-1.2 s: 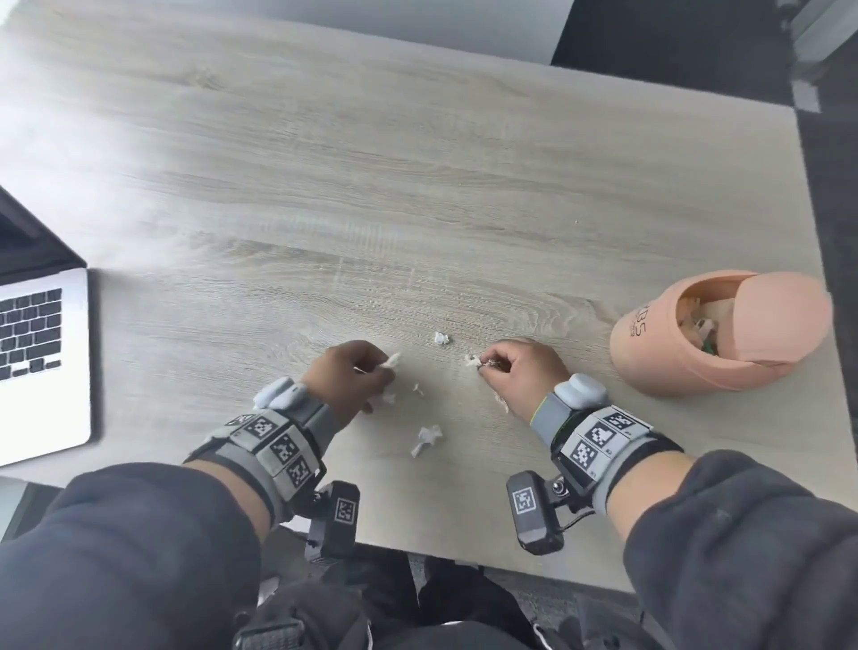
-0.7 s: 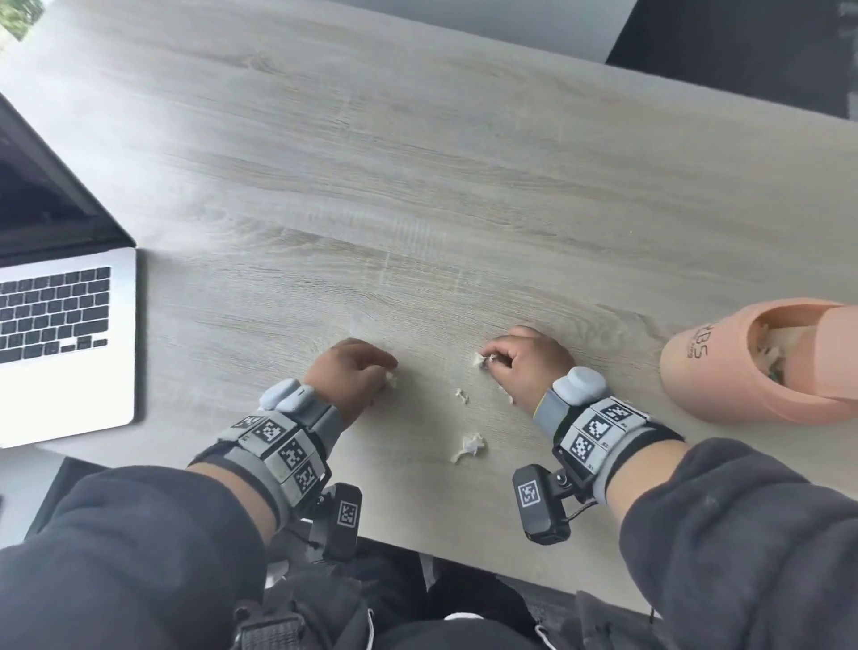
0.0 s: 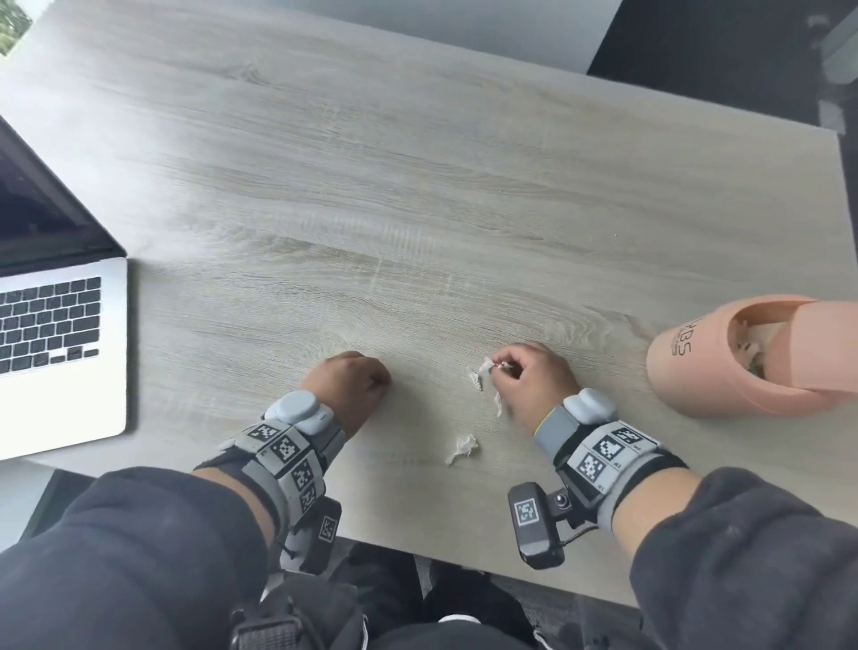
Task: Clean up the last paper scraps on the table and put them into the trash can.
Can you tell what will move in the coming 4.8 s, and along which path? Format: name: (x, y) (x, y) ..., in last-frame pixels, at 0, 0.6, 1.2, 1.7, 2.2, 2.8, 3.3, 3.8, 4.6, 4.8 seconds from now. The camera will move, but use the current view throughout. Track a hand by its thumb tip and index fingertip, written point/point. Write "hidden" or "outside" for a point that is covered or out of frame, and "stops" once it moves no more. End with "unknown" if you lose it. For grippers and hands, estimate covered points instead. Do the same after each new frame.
bunch of white paper scraps: (488, 366) (485, 392) (482, 402) (497, 357) (549, 352) (675, 335) (781, 319) (774, 330) stops
small wad of white paper scraps: (383, 380) (383, 380) (400, 398) (403, 399) (530, 371) hidden hidden hidden hidden hidden
pink trash can swing lid: (823, 346) (823, 346) (823, 346) (823, 346) (823, 346) (823, 346) (814, 342) (815, 343) (795, 337) (778, 337)
left hand: (383, 382)/(388, 383) (380, 375)/(387, 366) (393, 399)/(405, 383) (394, 395)/(408, 385) (536, 309)/(548, 347) (740, 318)/(724, 368) (784, 264)/(779, 298) (791, 283)/(792, 294) (584, 405)/(577, 403) (643, 357)/(640, 356)
right hand: (495, 371)/(490, 368) (491, 393)/(485, 393) (489, 403)/(483, 408) (497, 357)/(500, 359) (546, 349)/(562, 351) (734, 382)/(749, 371) outside outside outside/(837, 329) (853, 348)/(823, 342)

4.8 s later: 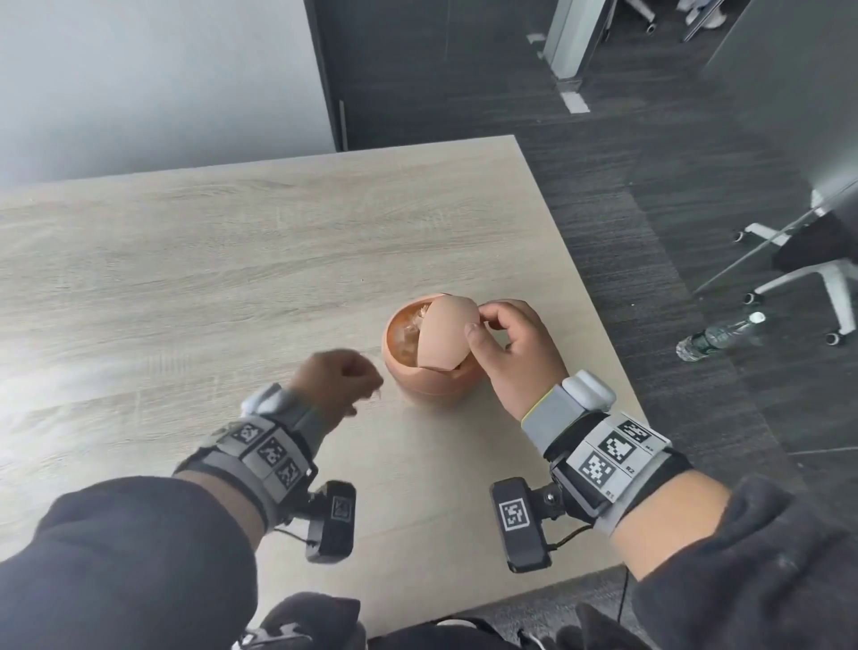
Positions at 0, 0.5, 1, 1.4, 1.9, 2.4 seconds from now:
pink trash can swing lid: (445, 332) (442, 330) (453, 335) (448, 338) (423, 349) (344, 377)
left hand: (378, 386)/(374, 386) (379, 361)/(412, 343) (433, 407)/(438, 385) (400, 400)/(412, 371) (376, 376)/(385, 366) (297, 390)/(298, 350)
right hand: (472, 327)/(473, 325) (470, 328)/(469, 322) (482, 326)/(477, 326) (490, 327)/(484, 327) (447, 349)/(456, 323) (362, 372)/(371, 325)

